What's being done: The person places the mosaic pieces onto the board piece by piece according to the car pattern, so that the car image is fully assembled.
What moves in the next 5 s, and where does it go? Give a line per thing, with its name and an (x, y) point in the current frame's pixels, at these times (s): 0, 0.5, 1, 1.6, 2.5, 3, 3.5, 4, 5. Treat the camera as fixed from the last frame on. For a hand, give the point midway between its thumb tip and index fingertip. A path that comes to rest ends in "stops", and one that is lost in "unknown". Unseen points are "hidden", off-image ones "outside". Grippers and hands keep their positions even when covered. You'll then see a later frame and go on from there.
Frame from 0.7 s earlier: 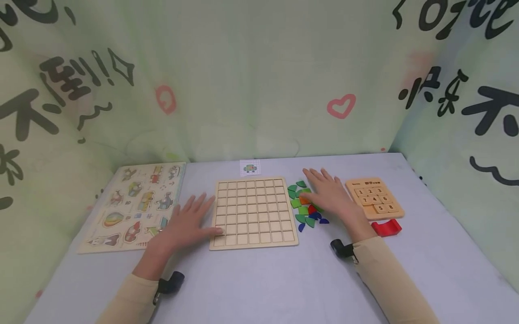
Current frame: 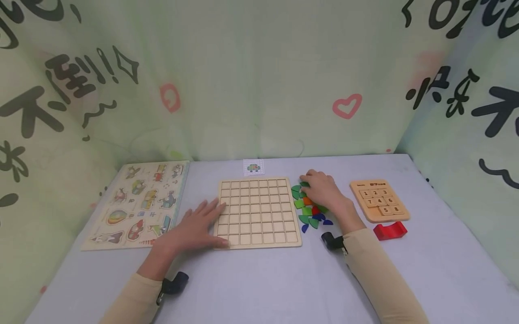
dark green quarter-circle tile: (305, 184) (305, 184) (306, 183) (300, 181) (265, 185) (249, 189) (244, 192) stops
right hand: (307, 183) (308, 185) (310, 186) (303, 180) (273, 182) (257, 185) (253, 187) (253, 193) (291, 191)

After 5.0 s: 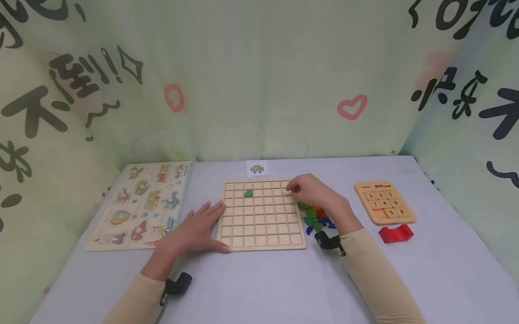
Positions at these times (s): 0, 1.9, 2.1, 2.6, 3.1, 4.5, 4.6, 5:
light green square tile: hidden (297, 188) (290, 188) (272, 188) (261, 189) (258, 193) stops
right hand: (296, 192) (305, 186) (298, 186) (281, 187) (271, 186) (277, 192) (279, 190) (292, 187)

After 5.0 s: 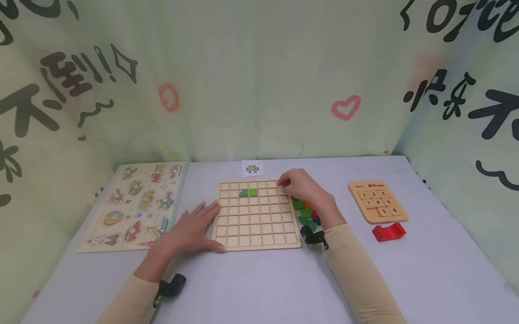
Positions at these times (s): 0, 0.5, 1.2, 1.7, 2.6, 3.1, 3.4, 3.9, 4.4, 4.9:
dark green quarter-circle tile: hidden (294, 190) (296, 191) (299, 191) (299, 191) (290, 187) (282, 186) (267, 188) (262, 190) (261, 192)
right hand: (287, 187) (299, 183) (303, 189) (306, 190) (305, 190) (295, 187) (287, 184) (274, 186) (269, 188) (271, 191)

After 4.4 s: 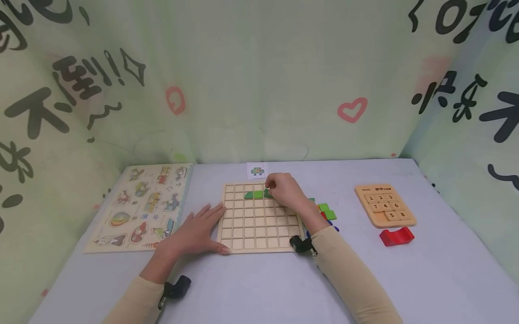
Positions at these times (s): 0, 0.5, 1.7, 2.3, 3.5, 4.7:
dark green quarter-circle tile: (301, 199) (301, 199) (301, 199) (302, 200) (303, 198) (271, 194)
right hand: (274, 190) (276, 193) (304, 198) (307, 201) (309, 197) (278, 193)

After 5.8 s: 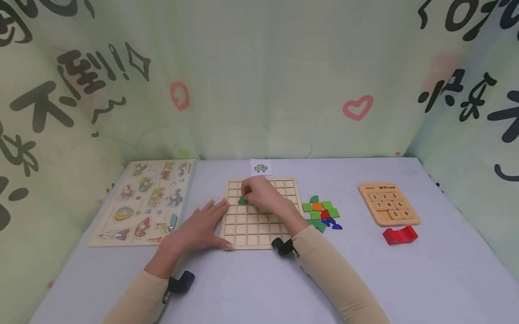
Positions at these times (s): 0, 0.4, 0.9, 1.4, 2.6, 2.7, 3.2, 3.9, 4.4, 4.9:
light green square tile: (307, 207) (307, 207) (307, 207) hidden (306, 206) (306, 206) (304, 200) (271, 194) (252, 196) (250, 200)
right hand: (251, 196) (250, 197) (253, 203) (275, 200) (311, 205) (311, 206) (310, 200) (281, 193) (261, 194) (263, 202)

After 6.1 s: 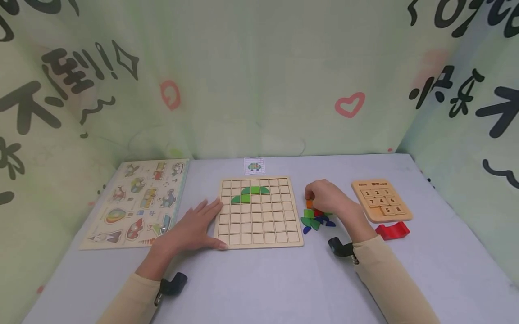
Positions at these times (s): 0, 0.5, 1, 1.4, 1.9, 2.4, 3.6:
orange square tile: (310, 203) (306, 201) (272, 195) (256, 195) stops
right hand: (316, 202) (312, 198) (281, 193) (266, 192) (267, 200) (299, 200) (320, 207)

